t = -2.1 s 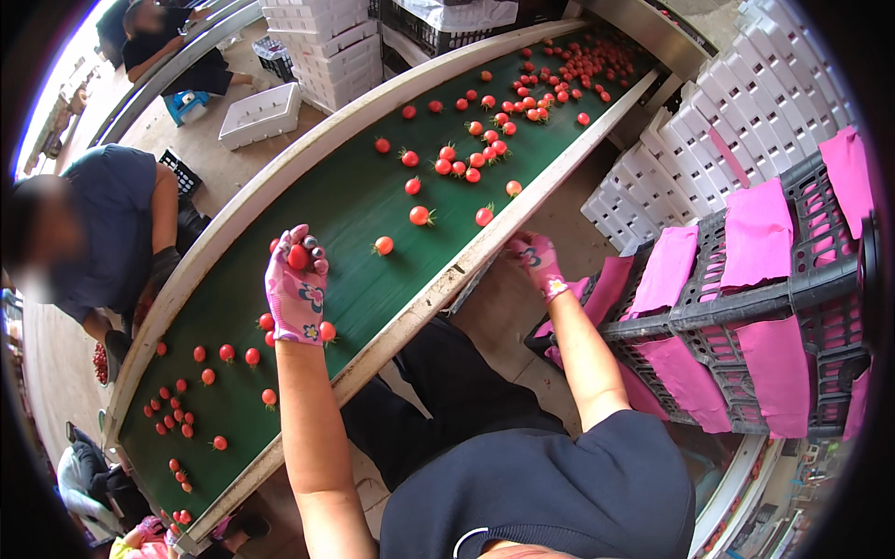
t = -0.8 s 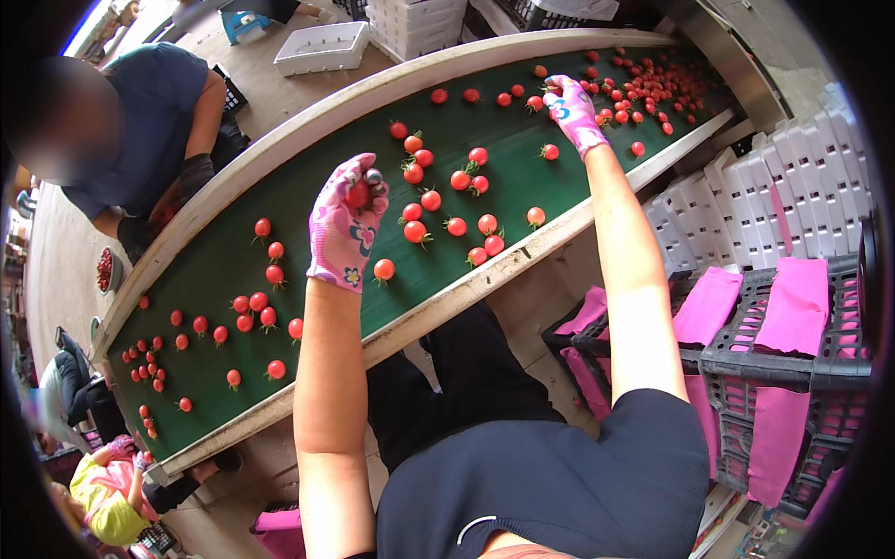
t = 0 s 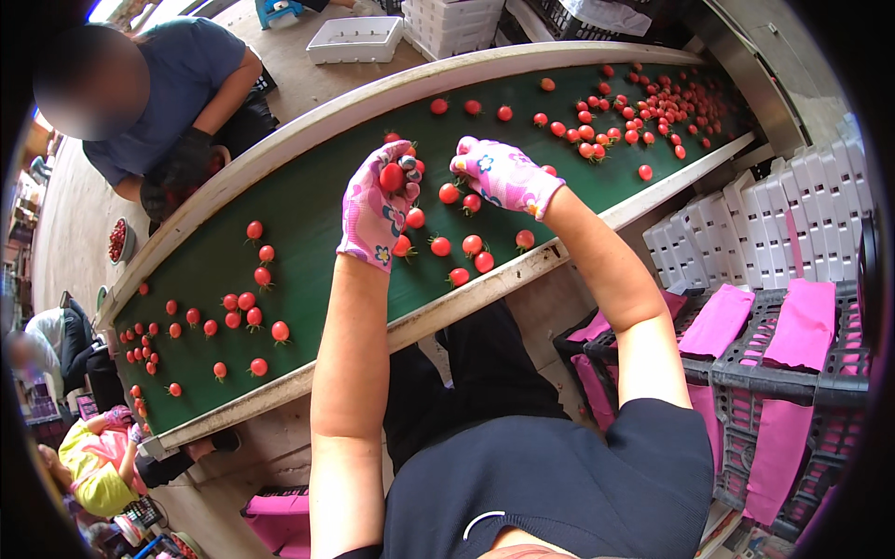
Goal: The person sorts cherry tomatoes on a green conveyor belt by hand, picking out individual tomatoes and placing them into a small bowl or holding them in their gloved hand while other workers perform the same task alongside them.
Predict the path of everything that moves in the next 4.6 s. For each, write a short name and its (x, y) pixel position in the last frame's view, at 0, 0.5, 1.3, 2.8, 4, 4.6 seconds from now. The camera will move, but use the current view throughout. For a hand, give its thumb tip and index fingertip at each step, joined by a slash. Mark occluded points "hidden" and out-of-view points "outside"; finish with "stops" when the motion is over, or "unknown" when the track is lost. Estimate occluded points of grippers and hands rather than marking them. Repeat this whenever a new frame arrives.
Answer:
handful of cherry tomatoes: (394, 176) (362, 167) (364, 172) (370, 174) (435, 195) (390, 172)
left hand: (387, 149)/(405, 143) (327, 145)/(365, 132) (331, 145)/(363, 143) (344, 144)/(374, 144) (431, 159)/(456, 151) (367, 140)/(394, 130)
right hand: (469, 179)/(461, 171) (403, 136)/(394, 122) (421, 150)/(406, 133) (474, 212)/(462, 192) (518, 138)/(507, 117) (498, 119)/(503, 105)

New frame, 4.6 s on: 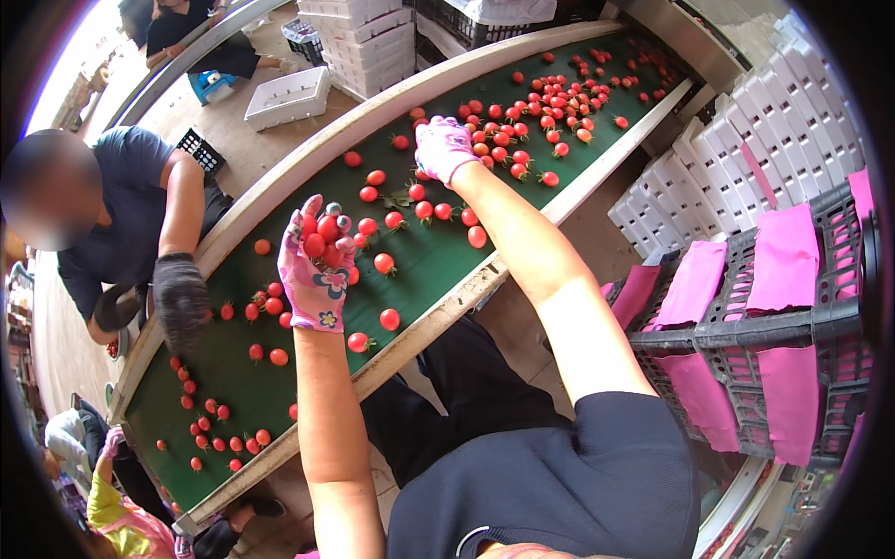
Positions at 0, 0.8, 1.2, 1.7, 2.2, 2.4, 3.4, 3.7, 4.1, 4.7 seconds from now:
handful of cherry tomatoes: (323, 240) (322, 243) (335, 239) (314, 242) (290, 247) (306, 237) (293, 246) (298, 238) (294, 242) (287, 243)
few red cherry tomatoes: hidden hidden hidden hidden hidden hidden hidden hidden (437, 155) (402, 161)
left hand: (295, 217)/(317, 199) (290, 220)/(316, 205) (308, 211)/(339, 201) (273, 224)/(306, 194) (250, 243)/(275, 210) (266, 229)/(293, 201) (257, 237)/(280, 209) (259, 233)/(283, 208) (256, 235)/(278, 210) (250, 240)/(268, 212)
right hand: (422, 153)/(424, 138) (461, 177)/(458, 170) (473, 110)/(474, 107) (391, 164)/(377, 139) (501, 247)/(479, 230) (515, 314)/(507, 302) (457, 144)/(444, 121) (473, 178)/(464, 162) (442, 169)/(430, 162) (409, 158)/(396, 156)

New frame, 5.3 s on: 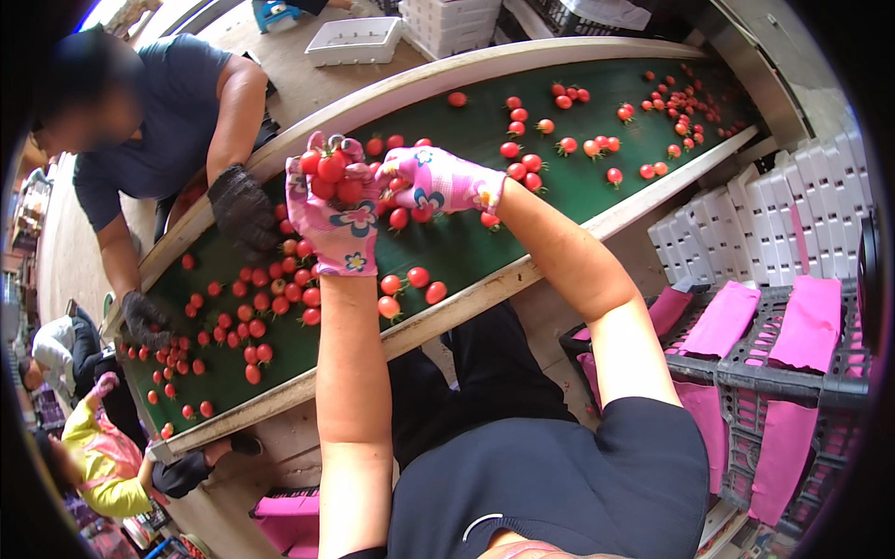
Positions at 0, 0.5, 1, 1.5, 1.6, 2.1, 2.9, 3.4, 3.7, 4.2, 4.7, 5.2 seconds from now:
handful of cherry tomatoes: (330, 173) (344, 171) (369, 158) (359, 146) (352, 153) (163, 188) hidden hidden hidden hidden hidden hidden
few red cherry tomatoes: (396, 182) (413, 153) (434, 118) hidden hidden hidden hidden hidden hidden hidden hidden hidden
left hand: (295, 163)/(323, 137) (308, 158)/(337, 133) (318, 153)/(354, 124) (321, 152)/(345, 119) (320, 153)/(341, 118) (131, 222)/(137, 191) (165, 161)/(174, 153) (178, 140)/(187, 133) (205, 145)/(199, 134) (451, 117)/(443, 105) (529, 194)/(517, 174) (564, 211)/(559, 191)
right hand: (405, 190)/(386, 180) (505, 182)/(504, 166) (454, 104)/(426, 91) (370, 169)/(365, 106) (378, 174)/(373, 104) (393, 189)/(380, 123) (423, 206)/(384, 159) (436, 186)/(423, 137) (455, 196)/(421, 153) (503, 156)/(481, 134) (542, 187)/(526, 169) (580, 144)/(578, 108)

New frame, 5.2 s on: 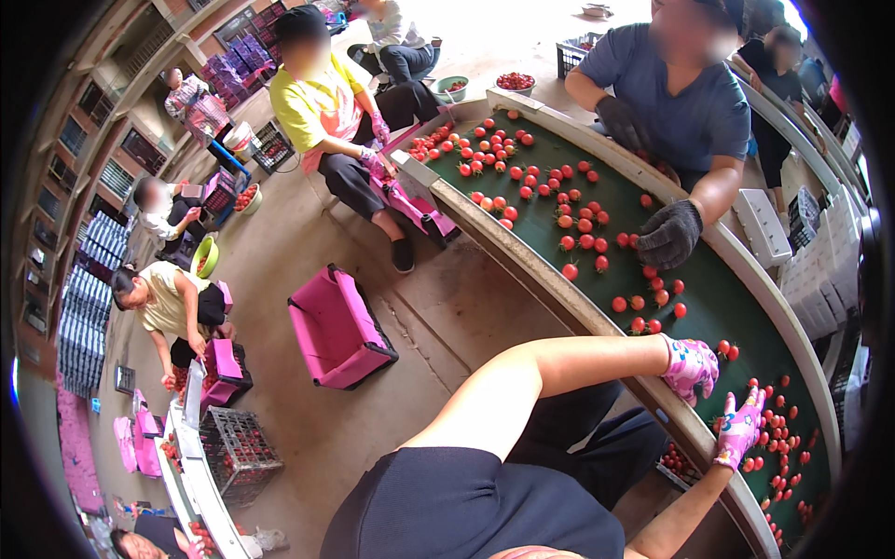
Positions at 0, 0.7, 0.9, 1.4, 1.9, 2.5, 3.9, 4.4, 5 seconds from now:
handful of cherry tomatoes: hidden hidden hidden hidden hidden hidden hidden (733, 319) (720, 291)
left hand: (689, 405)/(701, 396) (725, 360)/(729, 348) (718, 367)/(731, 350) (707, 344)/(713, 333) (721, 334)/(727, 319) (718, 368)/(742, 349) (723, 357)/(725, 365) (749, 289)/(755, 301) (730, 263)/(738, 277)
right hand: (734, 402)/(758, 388) (725, 387)/(734, 371) (728, 394)/(742, 381) (735, 395)/(747, 383) (715, 395)/(727, 375) (736, 423)/(760, 415) (735, 358)/(735, 347) (727, 327)/(760, 293) (697, 401)/(718, 375)

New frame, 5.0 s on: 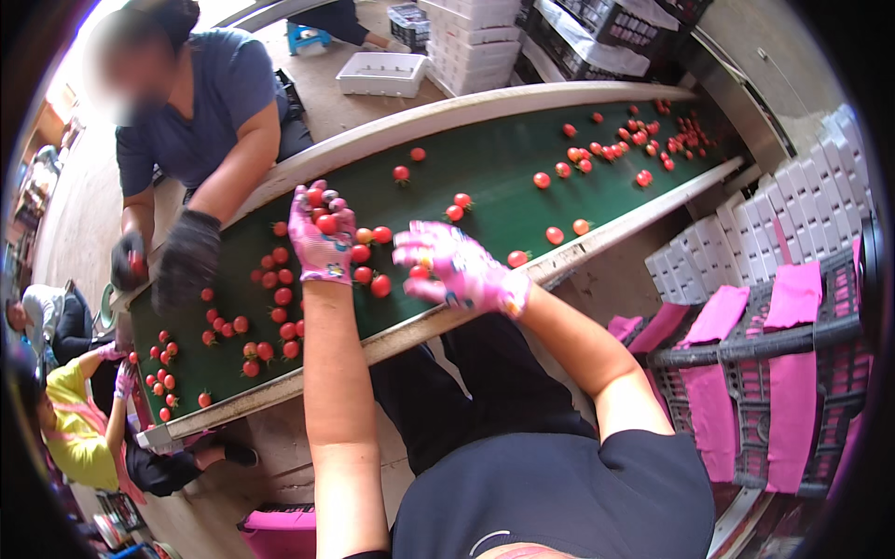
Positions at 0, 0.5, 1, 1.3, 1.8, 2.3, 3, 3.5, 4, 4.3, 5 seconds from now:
handful of cherry tomatoes: (322, 212) (321, 208) (315, 209) (304, 214) (298, 217) (368, 208) (412, 178) (426, 184) (446, 178) (489, 172) (511, 158)
cherry tomatoes with stems: hidden hidden hidden hidden hidden hidden hidden hidden hidden (516, 145) (549, 129)
left hand: (300, 188)/(319, 183) (295, 188)/(311, 176) (292, 190)/(308, 178) (279, 194)/(296, 179) (275, 197)/(292, 183) (357, 169)/(376, 175) (396, 147)/(419, 144) (411, 151)/(433, 149) (434, 144)/(452, 143) (491, 141)/(495, 150) (520, 135)/(518, 127)
right hand: (414, 290)/(399, 256) (444, 222)/(438, 195) (511, 224)/(503, 201) (564, 177)/(564, 161) (541, 189)/(539, 177) (544, 173)/(539, 167) (579, 134)/(588, 125) (578, 156)/(575, 144) (574, 137)/(568, 128) (519, 159)/(504, 135) (542, 142)/(524, 109)

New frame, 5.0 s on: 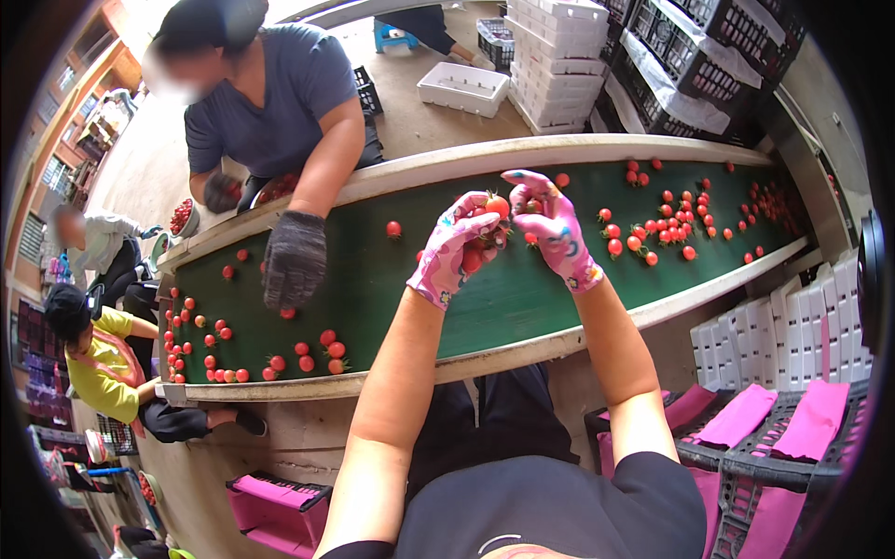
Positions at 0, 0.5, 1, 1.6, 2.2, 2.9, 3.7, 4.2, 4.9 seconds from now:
handful of cherry tomatoes: (480, 238) (484, 238) (510, 233) (549, 240) (564, 212) (554, 209) (535, 199) (548, 201) (574, 207)
cherry tomatoes with stems: (530, 207) (559, 224) (600, 345) hidden hidden hidden hidden hidden hidden
red cherry tomato: hidden hidden hidden hidden hidden hidden (666, 202) (641, 207) hidden
left hand: (492, 214)/(496, 202) (489, 197)/(498, 195) (514, 195)/(521, 194) (554, 207)/(567, 215) (558, 179)/(563, 188) (541, 181)/(545, 193) (524, 170)/(537, 164) (543, 174)/(552, 169) (565, 184)/(580, 170)
right hand: (518, 223)/(506, 182) (569, 217)/(535, 226) (600, 362)/(597, 347) (595, 247)/(590, 205) (680, 205)/(675, 198) (655, 374)/(641, 349) (666, 208)/(661, 191) (646, 211)/(642, 202) (655, 217)/(663, 185)

